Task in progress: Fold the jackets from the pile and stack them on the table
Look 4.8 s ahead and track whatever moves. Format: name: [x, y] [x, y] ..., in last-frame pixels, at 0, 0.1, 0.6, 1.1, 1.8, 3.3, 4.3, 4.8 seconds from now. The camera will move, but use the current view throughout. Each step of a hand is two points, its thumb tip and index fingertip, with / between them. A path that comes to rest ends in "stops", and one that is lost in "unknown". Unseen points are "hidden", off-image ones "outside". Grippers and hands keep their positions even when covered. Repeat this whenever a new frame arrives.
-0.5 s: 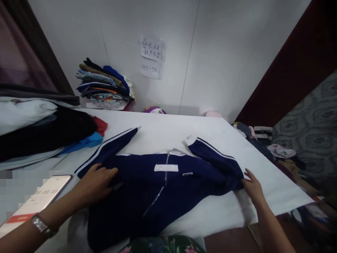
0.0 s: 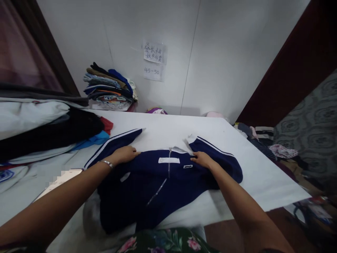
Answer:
navy jacket with white collar and stripes: [161, 184] [160, 185] [158, 191] [157, 198] [159, 192] [161, 195] [156, 196] [130, 176]
left hand: [141, 152]/[136, 154] [140, 155]/[135, 155] [130, 165]/[126, 162] [124, 177]/[128, 173] [147, 159]/[152, 161] [150, 162]/[147, 156] [110, 153]/[105, 155] unknown

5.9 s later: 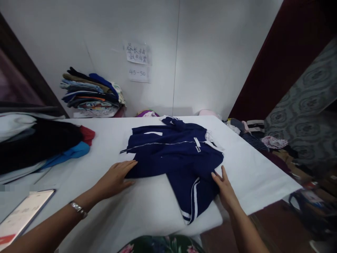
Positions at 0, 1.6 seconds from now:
navy jacket with white collar and stripes: [174, 151] [173, 160]
left hand: [134, 178]/[138, 162] [130, 144]/[126, 145]
right hand: [213, 172]/[222, 166] [199, 180]/[196, 169]

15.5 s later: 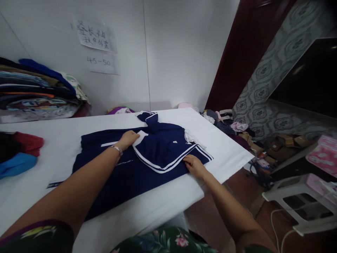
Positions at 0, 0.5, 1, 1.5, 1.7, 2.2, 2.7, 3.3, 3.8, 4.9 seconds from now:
right hand: [186, 162]/[179, 162] [187, 159]/[185, 157] [193, 159]/[189, 160] [196, 147]/[195, 147] [197, 150]/[198, 150] [200, 152]/[199, 152] [192, 156]/[190, 151] [179, 164]/[179, 156] [168, 161]/[166, 151] unknown

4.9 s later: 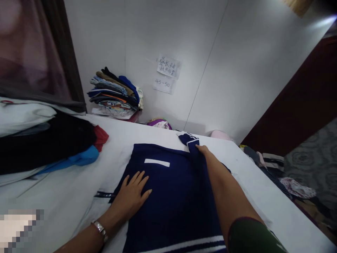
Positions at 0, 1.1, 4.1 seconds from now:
left hand: [150, 190]/[149, 177] [151, 189]/[149, 177] [193, 232]/[191, 225]

